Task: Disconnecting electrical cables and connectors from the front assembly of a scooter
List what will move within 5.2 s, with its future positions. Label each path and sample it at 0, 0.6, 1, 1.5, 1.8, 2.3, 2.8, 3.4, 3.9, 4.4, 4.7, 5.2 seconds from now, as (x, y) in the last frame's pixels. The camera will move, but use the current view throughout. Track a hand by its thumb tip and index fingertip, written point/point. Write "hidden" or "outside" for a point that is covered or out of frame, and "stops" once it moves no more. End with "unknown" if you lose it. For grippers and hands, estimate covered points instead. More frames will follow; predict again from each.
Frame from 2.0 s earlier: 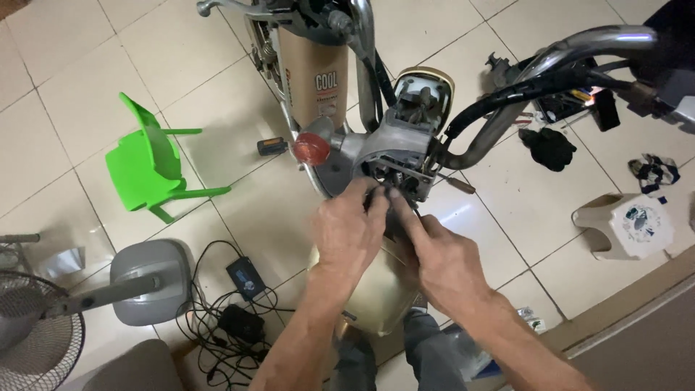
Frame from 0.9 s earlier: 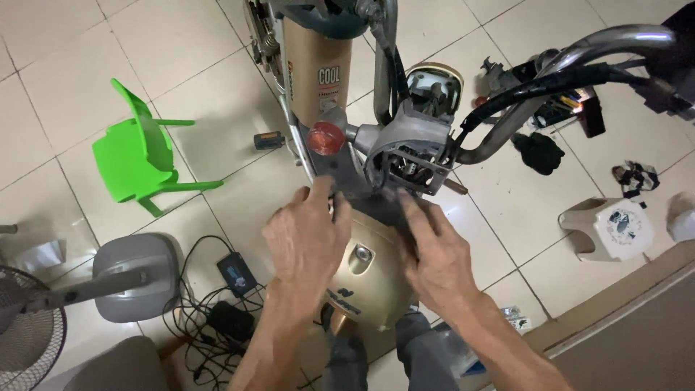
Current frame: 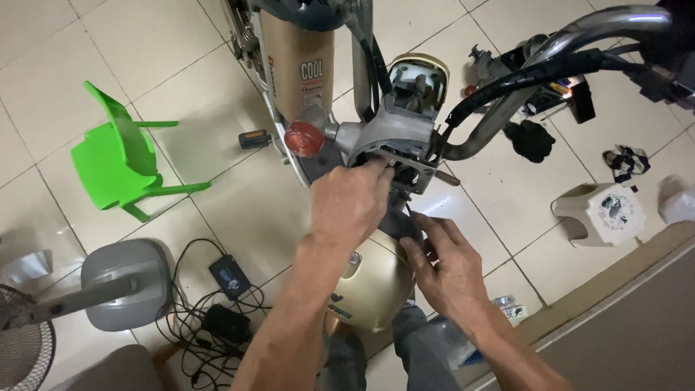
black cable with small connector: (392, 189) (397, 186) (388, 183) (402, 187) (402, 186) (410, 184) (414, 185) (415, 185) (410, 182) (404, 182) stops
left hand: (382, 173)/(382, 173) (386, 171)/(378, 169) (392, 186)/(389, 174) (389, 171)/(383, 170) (392, 176)/(387, 173) (400, 173)/(394, 175) (404, 175)/(396, 177) (404, 170)/(394, 176) (403, 172)/(398, 176) (395, 180)/(396, 177) (393, 181)/(396, 178) (392, 184)/(395, 183)
right hand: (405, 239)/(412, 216) (398, 240)/(403, 184) (399, 241)/(396, 177) (426, 240)/(429, 210) (434, 215)/(443, 187) (426, 191)/(437, 167) (429, 188)/(439, 163) (421, 198)/(432, 167) (432, 201)/(449, 189) (436, 227)/(417, 187) (408, 246)/(413, 187) (404, 232)/(409, 186)

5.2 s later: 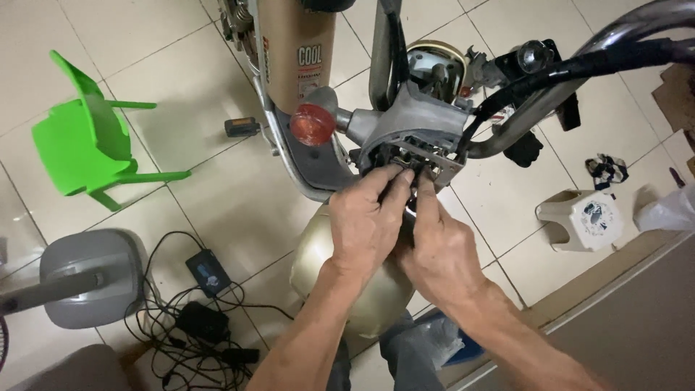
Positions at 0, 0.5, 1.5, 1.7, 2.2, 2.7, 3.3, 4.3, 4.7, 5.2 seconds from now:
black cable with small connector: (414, 174) (411, 175) (392, 176) (396, 178) (404, 170) (421, 170) stops
left hand: (406, 173)/(408, 173) (403, 173)/(402, 169) (399, 186)/(408, 182) (395, 197)/(413, 181) (379, 173)/(387, 157) (402, 174)/(409, 170) (397, 169)/(423, 159) (403, 167)/(395, 174) (408, 176)/(416, 149) (415, 171)/(406, 160)
right hand: (414, 228)/(423, 177) (412, 213)/(421, 173) (419, 232)/(402, 160) (428, 229)/(410, 164) (468, 200)/(420, 177) (443, 204)/(424, 182) (444, 221)/(434, 174) (428, 225)/(437, 174) (429, 229)/(438, 178) (430, 228)/(442, 178)

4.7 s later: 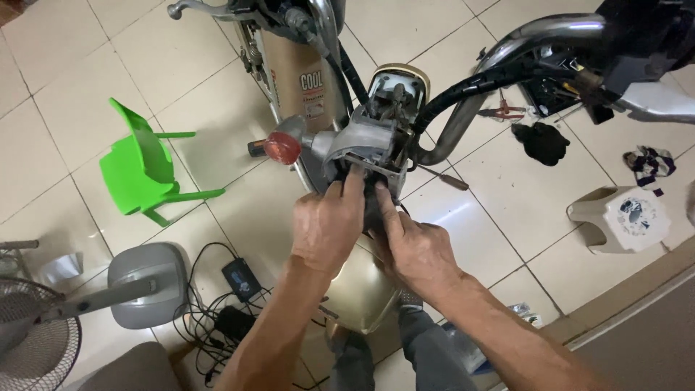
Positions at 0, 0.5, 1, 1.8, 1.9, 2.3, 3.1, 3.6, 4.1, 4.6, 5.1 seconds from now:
black cable with small connector: (369, 185) (369, 185) (370, 193) (365, 194) (365, 194) (372, 200) (377, 199) (371, 201) (335, 224) (344, 237) (336, 251)
left hand: (352, 188)/(355, 166) (364, 183)/(356, 175) (369, 194)/(367, 187) (365, 201)/(364, 191) (364, 200)/(363, 188) (360, 197)/(360, 188) (366, 197)/(363, 192) (369, 202)/(365, 195) (347, 212)/(339, 210) (357, 231)/(359, 232) (338, 236)/(350, 235)
right hand: (381, 232)/(380, 188) (378, 232)/(380, 188) (375, 215)/(370, 175) (378, 203)/(372, 194) (378, 201)/(372, 195) (391, 207)/(385, 206) (384, 213)/(382, 211) (393, 210)/(383, 202) (378, 197)/(372, 198) (372, 199)/(368, 191) (369, 202)/(366, 197)

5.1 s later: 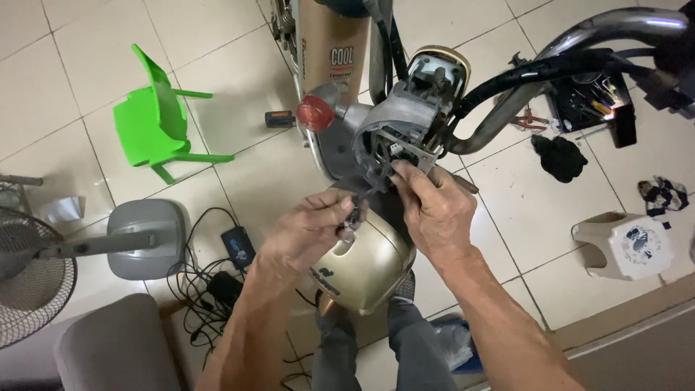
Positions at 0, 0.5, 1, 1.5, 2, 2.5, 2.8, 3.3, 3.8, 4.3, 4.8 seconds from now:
black cable with small connector: (353, 216) (380, 205) (380, 195) (384, 191) (375, 199) (398, 211) (397, 211) (402, 225) (383, 229) (371, 237) (405, 224)
left hand: (358, 201)/(369, 202) (379, 200)/(382, 184) (377, 196)/(381, 175) (383, 190)/(383, 184) (372, 196)/(380, 184) (399, 220)/(392, 201) (399, 222)/(395, 206) (399, 231)/(400, 220) (376, 227)/(385, 216) (365, 235)/(377, 221) (391, 219)/(399, 206)
right hand: (394, 173)/(392, 166) (399, 176)/(395, 168) (400, 177)/(397, 170) (400, 178)/(397, 170) (411, 187)/(408, 176) (407, 211)/(406, 204) (409, 208)/(407, 207) (415, 227)/(413, 223) (393, 232)/(392, 225) (387, 245)/(379, 236) (417, 224)/(411, 217)

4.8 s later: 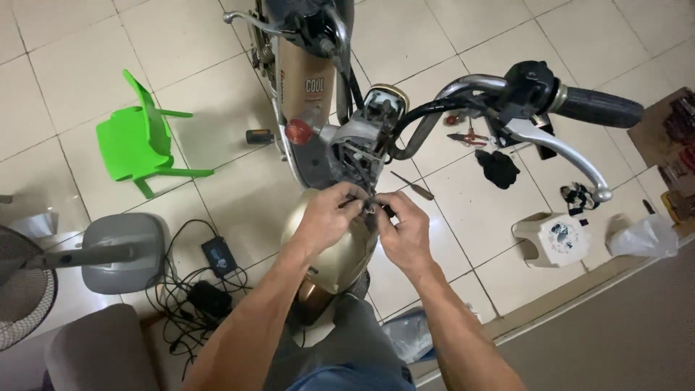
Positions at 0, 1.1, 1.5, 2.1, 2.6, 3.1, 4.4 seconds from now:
black cable with small connector: (369, 204) (369, 189) (375, 182) (374, 185) stops
left hand: (360, 201)/(365, 193) (365, 190)/(369, 178) (369, 182)/(372, 177) (368, 186)/(371, 182) (364, 188)/(370, 184) stops
right hand: (377, 203)/(373, 199) (373, 185)/(370, 188) (378, 186)/(374, 181) (378, 188)/(374, 187) (378, 187)/(371, 182) (372, 192)/(368, 183) (374, 186)/(368, 189)

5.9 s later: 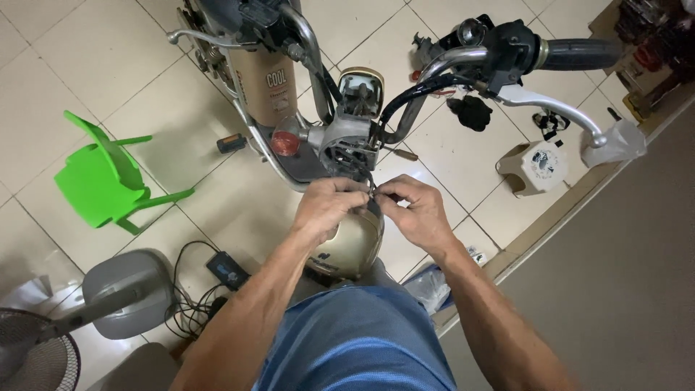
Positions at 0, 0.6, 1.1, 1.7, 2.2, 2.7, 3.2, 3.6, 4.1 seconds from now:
black cable with small connector: (371, 191) (375, 196) (377, 199) (376, 195) (375, 196) (378, 196) (372, 198) (376, 205) (369, 203)

